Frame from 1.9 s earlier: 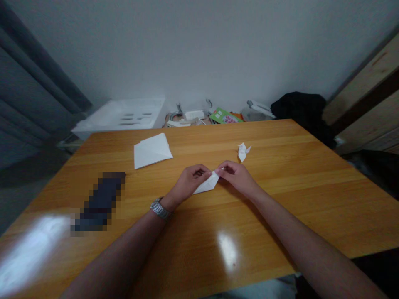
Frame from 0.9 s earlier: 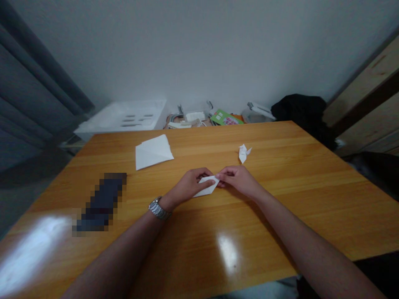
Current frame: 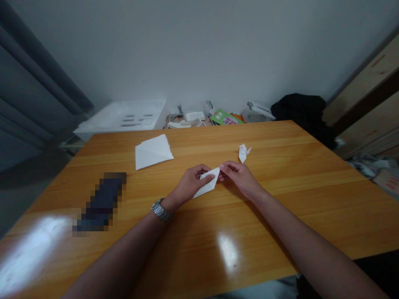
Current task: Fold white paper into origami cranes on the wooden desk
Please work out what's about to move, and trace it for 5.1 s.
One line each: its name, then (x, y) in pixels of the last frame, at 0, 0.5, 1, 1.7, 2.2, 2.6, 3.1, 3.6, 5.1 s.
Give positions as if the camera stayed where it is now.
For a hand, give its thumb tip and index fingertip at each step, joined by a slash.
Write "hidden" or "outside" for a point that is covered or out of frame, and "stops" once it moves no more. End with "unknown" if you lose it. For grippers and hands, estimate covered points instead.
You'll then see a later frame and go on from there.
white diamond-shaped folded paper: (208, 181) (209, 182) (210, 184) (211, 185) (208, 186) (216, 171) (217, 169) (216, 175) (213, 175)
left hand: (216, 176)/(212, 176) (215, 173)/(213, 178) (215, 176)/(210, 180) (218, 179)/(215, 179) (216, 178)/(213, 179) (214, 174)/(213, 176) (211, 172)/(208, 177) (213, 180)/(216, 172) (204, 201)/(205, 183)
right hand: (220, 166)/(219, 172) (218, 169)/(218, 173) (218, 170)/(217, 173) (218, 169)/(218, 173) (217, 171)/(218, 176) (227, 159)/(227, 165) (228, 158)/(228, 164) (224, 165)/(225, 170) (215, 184)/(210, 166)

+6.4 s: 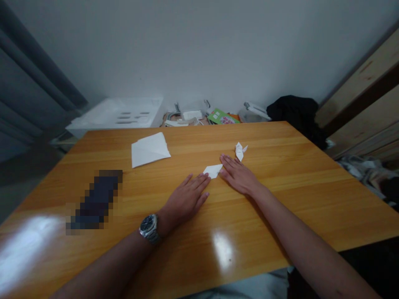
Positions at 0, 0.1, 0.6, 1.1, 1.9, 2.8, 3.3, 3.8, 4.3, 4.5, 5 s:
white diamond-shaped folded paper: (213, 171) (213, 171) (212, 172) (211, 171) (210, 172) (206, 176) (205, 180) stops
left hand: (207, 195)/(212, 180) (208, 195)/(212, 179) (207, 195)/(212, 182) (206, 198)/(207, 180) (202, 195)/(206, 179) (201, 190)/(205, 180) (205, 189)/(204, 185) (204, 185)/(204, 185) (203, 180)/(201, 183) (202, 180)/(202, 182) (201, 181)/(203, 180)
right hand: (221, 171)/(221, 157) (222, 171)/(220, 156) (210, 186)/(204, 170) (209, 187)/(203, 170) (213, 178)/(210, 164) (213, 184)/(205, 180) (210, 186)/(206, 185) (209, 186)/(207, 186) (208, 181)/(208, 182) stops

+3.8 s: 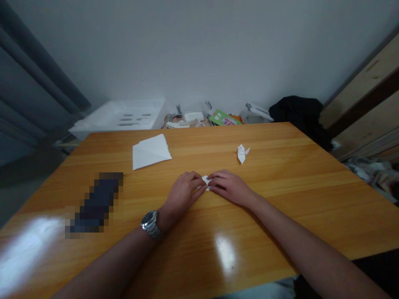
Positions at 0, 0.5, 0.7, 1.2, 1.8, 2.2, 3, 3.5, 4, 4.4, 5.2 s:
left hand: (206, 187)/(205, 187) (204, 183)/(202, 186) (203, 183)/(203, 184) (203, 183)/(204, 183) (204, 183)/(207, 183) (203, 193)/(207, 185) (203, 196)/(206, 181) (190, 194)/(199, 185) (196, 196)/(200, 183) (201, 197)/(205, 183) (201, 197)/(203, 187)

